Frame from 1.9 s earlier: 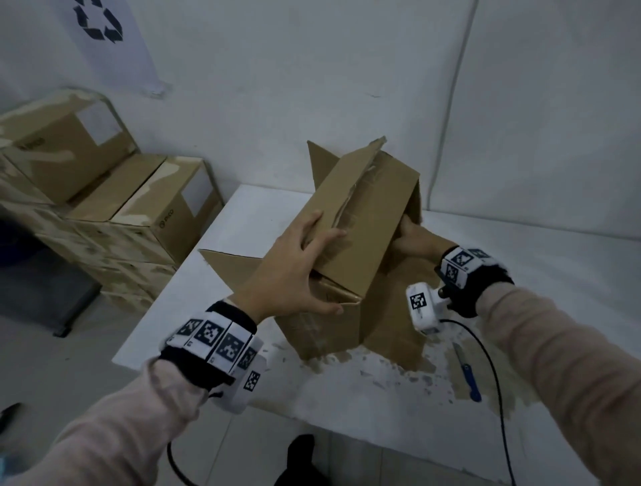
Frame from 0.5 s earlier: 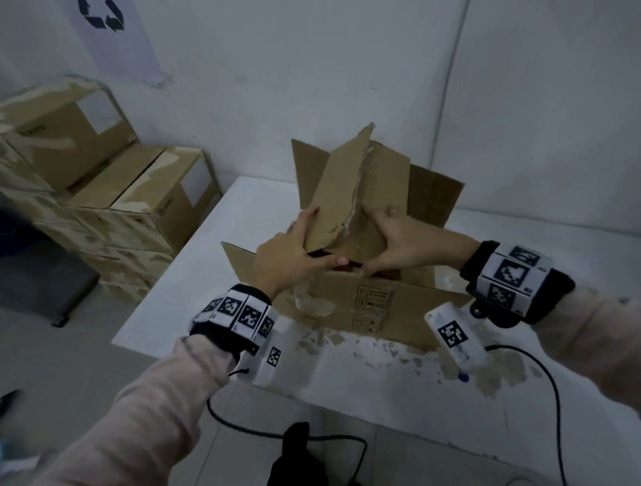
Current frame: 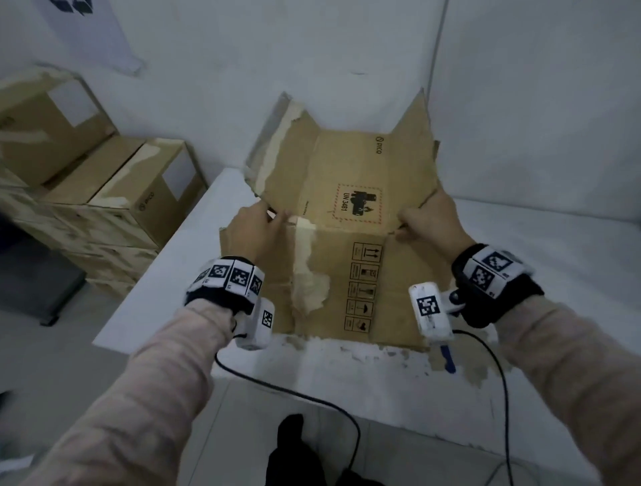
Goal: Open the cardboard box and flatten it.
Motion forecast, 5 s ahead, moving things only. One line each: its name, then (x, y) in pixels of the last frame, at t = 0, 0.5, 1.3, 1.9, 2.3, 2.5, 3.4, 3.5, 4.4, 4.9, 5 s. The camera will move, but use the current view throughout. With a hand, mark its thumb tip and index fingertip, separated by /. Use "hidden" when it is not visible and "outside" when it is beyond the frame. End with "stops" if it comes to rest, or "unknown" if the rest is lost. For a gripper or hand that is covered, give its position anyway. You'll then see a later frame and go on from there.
cardboard box with printed hazard label: (340, 228) (338, 253) (334, 246) (339, 260) (336, 254) (336, 259) (328, 267) (332, 265) (621, 303) (626, 328) (626, 327)
left hand: (288, 207)/(270, 217) (268, 207)/(238, 186) (329, 217)/(326, 205) (322, 225)/(321, 208) (326, 280)/(322, 265) (306, 291)/(305, 270) (254, 272)/(246, 269) (253, 267)/(248, 263) (478, 295)/(476, 283) (491, 335)/(485, 325) (490, 329)/(485, 326)
right hand: (403, 211)/(416, 183) (378, 203)/(406, 177) (359, 209)/(376, 202) (378, 224)/(396, 221) (326, 282)/(333, 269) (349, 296)/(362, 278) (410, 292)/(405, 290) (418, 291)/(415, 285) outside outside (622, 377)/(626, 346)

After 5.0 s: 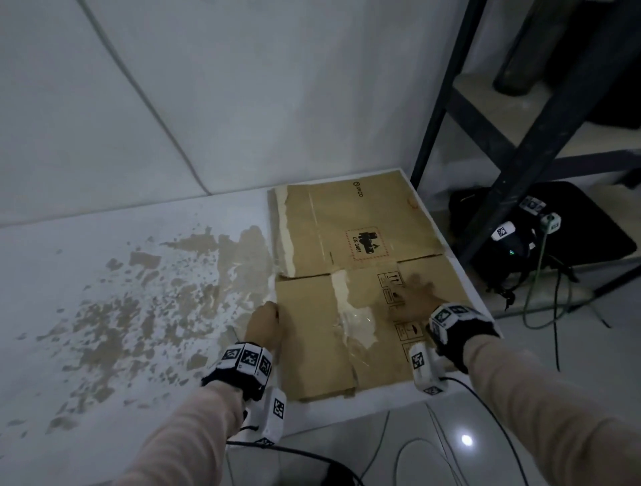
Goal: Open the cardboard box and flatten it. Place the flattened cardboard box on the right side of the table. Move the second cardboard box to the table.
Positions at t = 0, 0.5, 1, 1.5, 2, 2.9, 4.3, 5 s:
cardboard box with printed hazard label: (361, 273) (357, 259) (310, 255) stops
cardboard box with torn tape marks: hidden hidden hidden outside outside outside outside (9, 275)
left hand: (275, 315)/(276, 311) (278, 312)/(279, 298) (222, 330)/(228, 322) outside outside outside outside outside
right hand: (381, 312)/(390, 281) (379, 298)/(383, 266) (305, 264)/(299, 265) outside outside outside outside (33, 295)/(59, 277)

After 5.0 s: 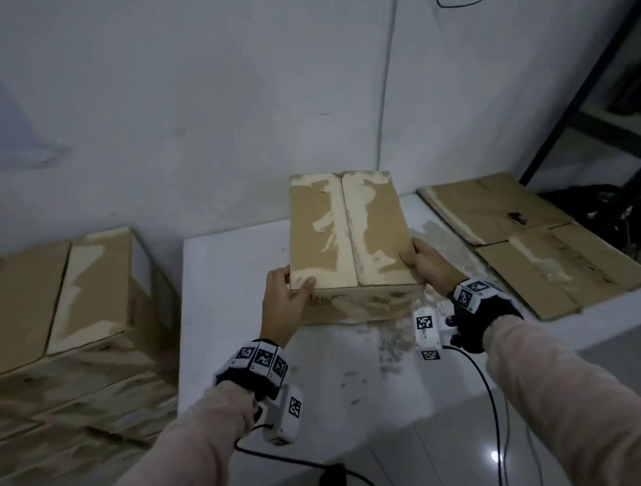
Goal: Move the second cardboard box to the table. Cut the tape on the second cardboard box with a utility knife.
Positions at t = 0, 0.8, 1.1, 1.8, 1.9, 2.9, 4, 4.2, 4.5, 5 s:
cardboard box with torn tape marks: (351, 246) (374, 229) (393, 211) (392, 222) (394, 221) (405, 228) (406, 239) stops
blue utility knife: (488, 307) (488, 307) (488, 307) (488, 307) (488, 307) (488, 307) (488, 307) (488, 307) (486, 303) (489, 243)
left hand: (310, 276)/(296, 270) (346, 236)/(327, 236) (361, 243)/(356, 244) (383, 214)/(368, 219) (381, 216)/(371, 219) (374, 213)/(355, 224) (368, 222)/(343, 226) (399, 241)/(367, 224) stops
right hand: (402, 252)/(397, 243) (421, 220)/(415, 235) (452, 196)/(438, 209) (434, 181)/(416, 203) (433, 189)/(417, 208) (437, 210)/(439, 211) (456, 205)/(447, 227) (465, 275)/(477, 277) (477, 310)/(479, 293) (473, 245)/(482, 248)

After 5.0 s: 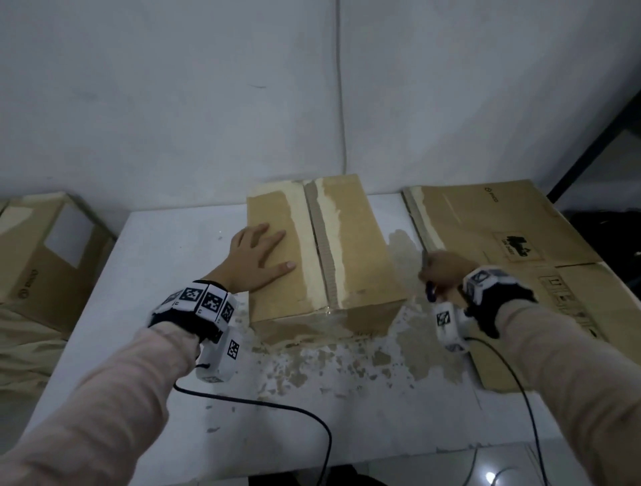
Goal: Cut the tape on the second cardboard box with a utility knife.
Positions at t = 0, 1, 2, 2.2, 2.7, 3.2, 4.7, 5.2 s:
cardboard box with torn tape marks: (320, 256) (309, 253) (307, 254) (307, 255) (305, 252) (302, 252) (321, 265) (319, 267)
blue utility knife: (429, 281) (289, 170) hidden hidden hidden hidden (330, 348) (328, 354)
left hand: (295, 262)/(283, 229) (274, 218)/(280, 211) (275, 219)/(280, 211) (277, 221)/(280, 211) (278, 219)/(281, 213) (295, 272)/(287, 257) (313, 310)/(296, 261) (295, 324)/(292, 268)
right hand: (418, 276)/(428, 282) (304, 180)/(319, 189) (308, 204)/(307, 187) (306, 210)/(307, 181) (314, 231)/(318, 236) (314, 240)/(317, 235) (338, 321)/(344, 320) (351, 317)/(361, 323)

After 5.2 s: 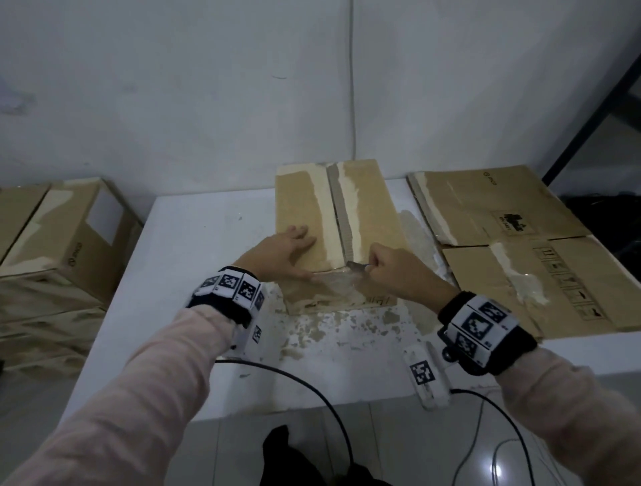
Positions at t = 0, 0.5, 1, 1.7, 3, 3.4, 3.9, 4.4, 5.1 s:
cardboard box with torn tape marks: (338, 230) (341, 230) (344, 226) (343, 225) (347, 214) (348, 215) (350, 214) (349, 215) (348, 219)
blue utility knife: (359, 267) (346, 277) (354, 278) (365, 266) (370, 268) (372, 268) (373, 268) (384, 267) (418, 222)
left hand: (318, 277)/(314, 234) (301, 267)/(299, 263) (279, 272)/(310, 260) (293, 268)/(314, 260) (357, 236)/(357, 239) (360, 237)/(360, 240) (361, 238)/(361, 236) (359, 240)/(364, 236) (372, 247)/(364, 225)
right hand: (368, 267)/(377, 270) (343, 278)/(352, 280) (352, 279)/(361, 281) (365, 268)/(374, 273) (371, 268)/(377, 269) (373, 270)/(380, 272) (371, 271)/(382, 278) (383, 268)/(393, 279) (419, 224)/(433, 240)

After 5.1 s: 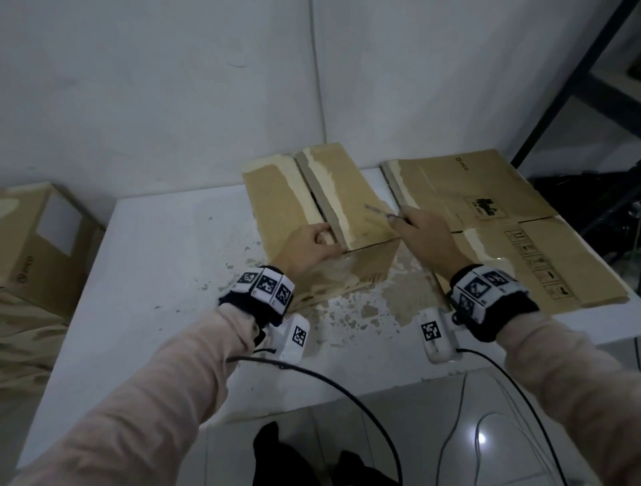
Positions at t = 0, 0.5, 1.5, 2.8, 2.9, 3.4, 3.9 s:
cardboard box with torn tape marks: (319, 215) (310, 224) (289, 216) (310, 212) (310, 213) (311, 209) (314, 205)
blue utility knife: (389, 215) (342, 225) (337, 195) (316, 259) (314, 256) (333, 246) (339, 250)
left hand: (344, 244)/(335, 220) (282, 260)/(298, 238) (279, 229)/(274, 217) (256, 265)/(274, 249) (257, 266)/(276, 249) (256, 263)/(278, 244) (325, 230)/(317, 236)
right hand: (390, 217)/(404, 233) (342, 229)/(357, 239) (335, 201)/(347, 210) (310, 260)/(322, 259) (309, 255)/(321, 255) (336, 248)/(343, 257) (340, 252)/(349, 262)

